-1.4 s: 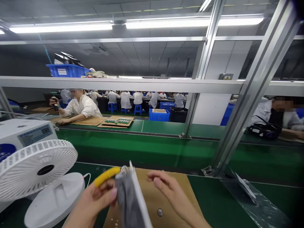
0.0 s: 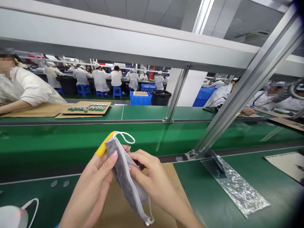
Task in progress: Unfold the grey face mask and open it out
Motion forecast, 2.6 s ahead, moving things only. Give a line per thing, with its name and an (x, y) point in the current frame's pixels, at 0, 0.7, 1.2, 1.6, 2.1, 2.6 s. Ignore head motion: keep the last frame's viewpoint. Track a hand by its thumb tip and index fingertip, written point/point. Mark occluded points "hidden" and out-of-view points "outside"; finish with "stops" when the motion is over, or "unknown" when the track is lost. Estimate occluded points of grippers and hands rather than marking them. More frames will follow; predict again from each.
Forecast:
grey and white face mask: (127, 177) (136, 169) (133, 170) (126, 166) (120, 180) (129, 168)
left hand: (118, 151)/(119, 141) (125, 155)/(125, 143) (131, 167)/(125, 148) (112, 159)/(111, 173) (112, 159)/(112, 163) (114, 156)/(112, 162)
right hand: (127, 165)/(120, 161) (141, 156)/(144, 155) (134, 161)/(132, 161) (135, 157)/(135, 160) (125, 164)/(132, 141) (150, 143)/(146, 142)

